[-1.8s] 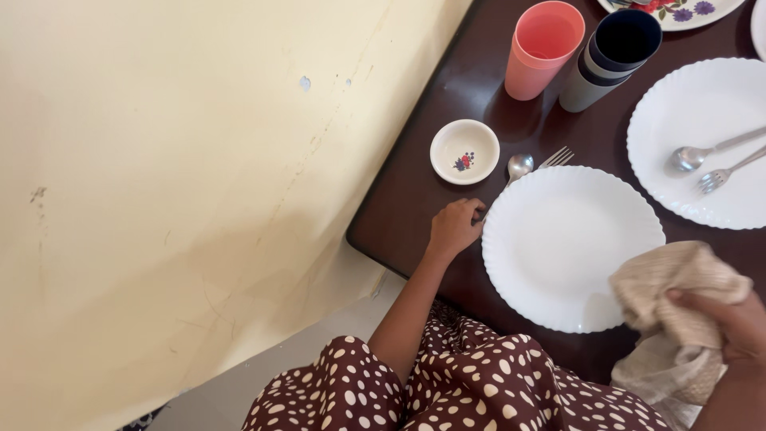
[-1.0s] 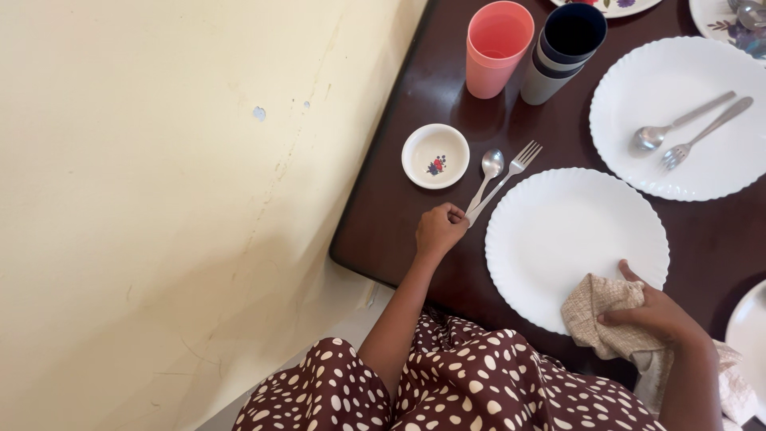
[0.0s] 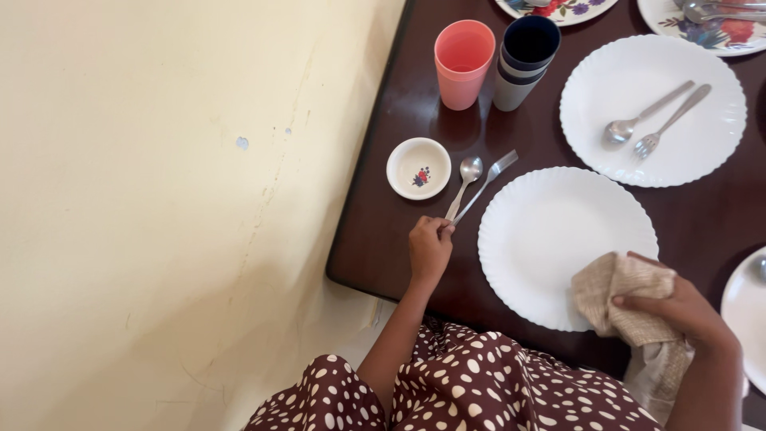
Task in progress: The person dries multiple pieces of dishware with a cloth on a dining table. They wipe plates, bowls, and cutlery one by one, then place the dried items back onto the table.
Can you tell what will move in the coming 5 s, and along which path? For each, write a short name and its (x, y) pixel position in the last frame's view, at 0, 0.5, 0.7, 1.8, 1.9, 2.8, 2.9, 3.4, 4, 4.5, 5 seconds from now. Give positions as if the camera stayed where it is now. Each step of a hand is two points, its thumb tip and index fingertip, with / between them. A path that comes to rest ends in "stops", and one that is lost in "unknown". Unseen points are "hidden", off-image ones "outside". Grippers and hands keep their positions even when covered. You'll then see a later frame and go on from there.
beige cloth: (632, 314) (695, 290) (712, 287) outside outside outside outside outside (762, 323) (745, 325) (734, 323)
steel fork: (479, 193) (645, 243) (733, 269) (762, 287) (765, 285) outside outside outside outside (729, 202) (702, 206)
left hand: (451, 226)/(449, 224) (579, 279)/(578, 276) (635, 303)/(632, 300) (726, 309)/(713, 302) (725, 310)/(712, 305) outside/(765, 292) outside outside outside (756, 125)/(739, 131) (712, 124)/(698, 132)
right hand: (622, 303)/(633, 267) outside outside outside outside outside outside outside outside (751, 282)/(744, 258) (736, 283)/(728, 260)

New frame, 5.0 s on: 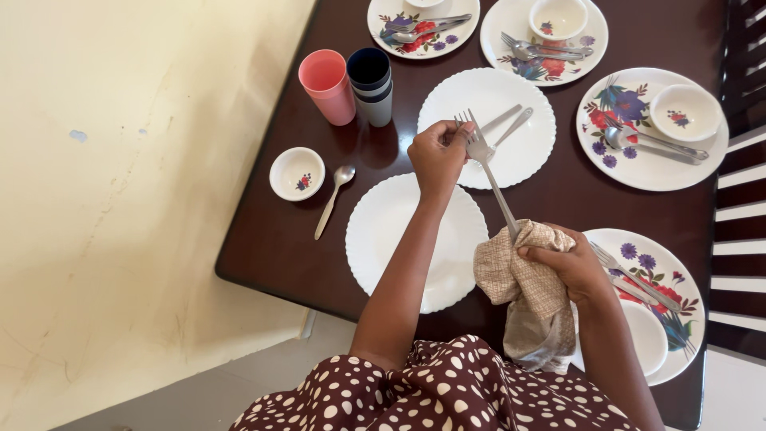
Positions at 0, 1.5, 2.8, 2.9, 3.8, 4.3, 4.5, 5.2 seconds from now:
beige cloth: (530, 287) (515, 310) (514, 319) (514, 321) (520, 331) (532, 334) (510, 312) (419, 224)
steel fork: (496, 192) (384, 216) (332, 251) stops
white scalloped plate: (416, 243) (416, 243) (424, 239) (427, 238) (435, 236) (419, 218) stops
left hand: (470, 121)/(468, 129) (385, 201)/(386, 201) (345, 212)/(338, 212) (347, 211)/(340, 210) (362, 209)/(363, 213) (335, 199)/(379, 201) (330, 199)/(374, 197) (337, 197)/(387, 195)
right hand: (526, 252)/(522, 235) (480, 257)/(496, 269) (488, 270)/(502, 264) (491, 272)/(506, 267) (515, 283)/(529, 277) (565, 262)/(584, 267) unknown

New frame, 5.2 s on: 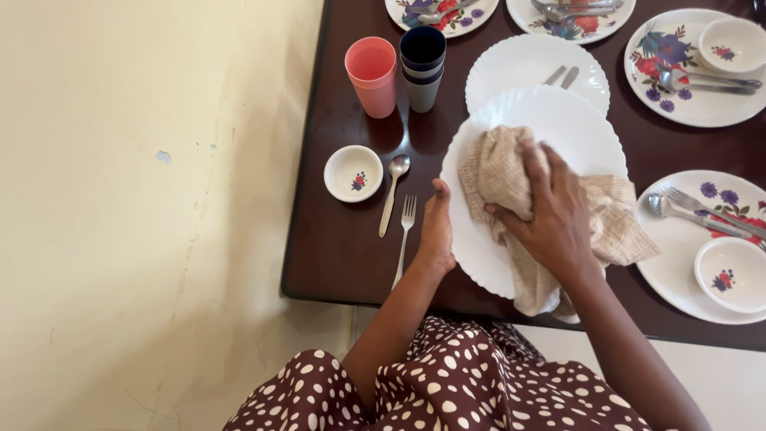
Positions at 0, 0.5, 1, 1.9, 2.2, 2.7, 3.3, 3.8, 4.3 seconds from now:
beige cloth: (527, 198) (648, 233) (628, 248) (722, 152) (746, 200) (659, 265) (636, 172) (639, 231) (611, 260)
white scalloped plate: (535, 192) (558, 175) (609, 166) (598, 178) (582, 159) (609, 150) (604, 161) (558, 131) (572, 119)
left hand: (433, 184)/(471, 175) (455, 174)/(496, 161) (501, 182)/(537, 165) (541, 210)/(540, 175) (523, 203)/(526, 167) (550, 184)/(538, 148) (525, 196)/(540, 186) (470, 187)/(491, 156) (489, 180)/(500, 192)
right hand: (488, 216)/(531, 141) (587, 244)/(547, 230) (559, 273)/(556, 219) (647, 127)/(660, 98) (655, 167)/(645, 141) (576, 269)/(573, 238) (614, 130)/(649, 94) (617, 176)/(635, 162) (596, 212)/(584, 210)

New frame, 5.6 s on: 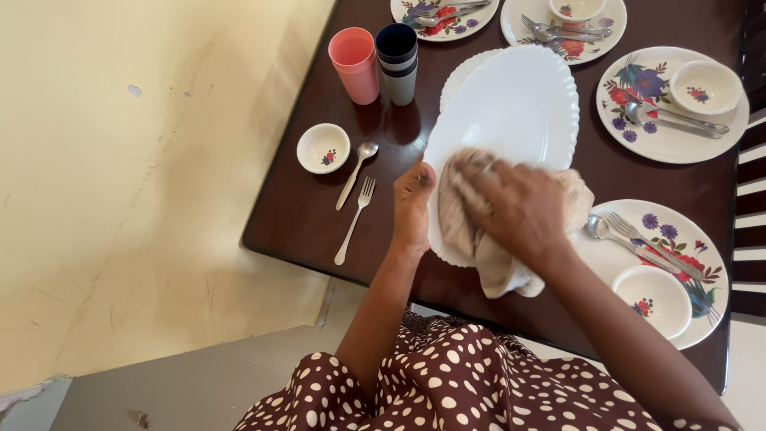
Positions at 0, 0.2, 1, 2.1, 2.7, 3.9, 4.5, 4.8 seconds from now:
beige cloth: (497, 221) (549, 180) (585, 261) (544, 209) (606, 146) (545, 237) (549, 273) (537, 284)
white scalloped plate: (500, 153) (493, 159) (531, 146) (509, 161) (516, 192) (441, 168) (418, 164) (420, 176)
left hand: (429, 167)/(437, 184) (405, 168)/(424, 182) (387, 170)/(425, 147) (399, 184)/(463, 161) (405, 204)/(458, 172) (367, 211)/(389, 167) (356, 206)/(373, 160) (382, 205)/(400, 159)
right hand: (465, 197)/(465, 165) (564, 135)/(580, 116) (614, 198)/(607, 175) (447, 290)/(446, 264) (505, 120)/(518, 85) (523, 220)/(542, 200) (499, 256)/(541, 202) (505, 232)/(513, 187)

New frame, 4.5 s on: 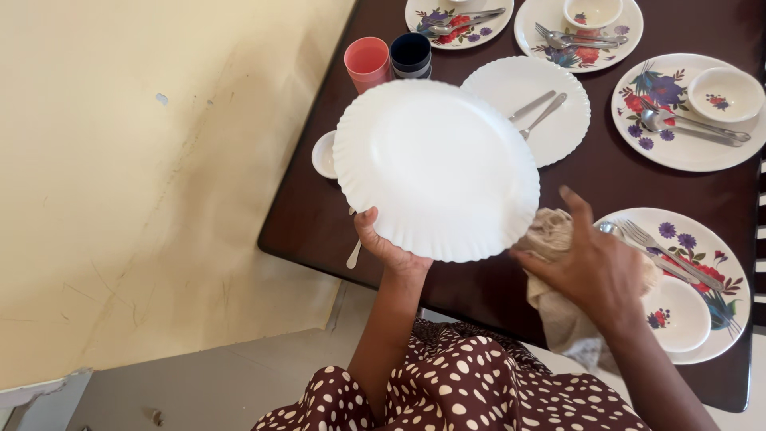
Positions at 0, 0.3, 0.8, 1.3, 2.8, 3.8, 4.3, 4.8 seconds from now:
beige cloth: (565, 281) (553, 292) (543, 294) (536, 311) (535, 315) (571, 303) (539, 225) (535, 223)
steel fork: (357, 248) (357, 248) (357, 248) (357, 248) (357, 248) (372, 211) (480, 192) (508, 233)
white scalloped plate: (436, 170) (437, 181) (508, 157) (472, 203) (466, 230) stops
left hand: (373, 211)/(390, 165) (400, 210)/(417, 165) (399, 183)/(366, 163) (403, 200)/(409, 206) (412, 220)/(399, 231) (378, 225)/(368, 229) (481, 218)/(473, 224) (519, 240)/(516, 238)
right hand: (514, 262)/(558, 210) (520, 239)/(530, 194) (553, 236)/(562, 260) (541, 247)/(541, 263) (540, 264)/(535, 267) (597, 247)/(591, 258) (615, 188)/(570, 178) (538, 203)/(546, 192)

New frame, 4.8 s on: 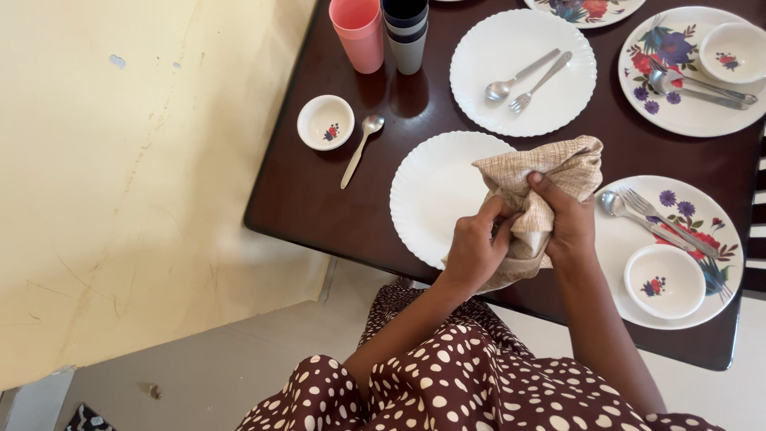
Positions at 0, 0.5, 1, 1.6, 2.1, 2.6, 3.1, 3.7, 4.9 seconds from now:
beige cloth: (533, 198) (532, 200) (538, 220) (532, 234) (528, 250) (536, 273) (578, 295) (564, 300) (477, 234)
steel fork: (503, 218) (508, 213) (505, 174) (519, 202) (506, 174) (486, 181) (486, 203) (486, 208) (466, 164)
steel spoon: (360, 148) (360, 148) (360, 148) (360, 148) (360, 148) (360, 148) (360, 148) (360, 148) (344, 140)
left hand: (515, 218)/(512, 216) (502, 223)/(495, 224) (498, 195)/(491, 194) (508, 186)/(500, 180) (514, 123)/(506, 126) (464, 114)/(462, 124) (486, 146)/(478, 152) (492, 176)/(491, 161) (355, 158)/(348, 144)
right hand: (537, 177)/(545, 164) (543, 165)/(552, 155) (548, 189)/(550, 162) (524, 198)/(526, 183) (510, 224)/(509, 205) (520, 255)/(517, 240) (570, 279)/(579, 265) (560, 280)/(566, 268) (473, 205)/(476, 204)

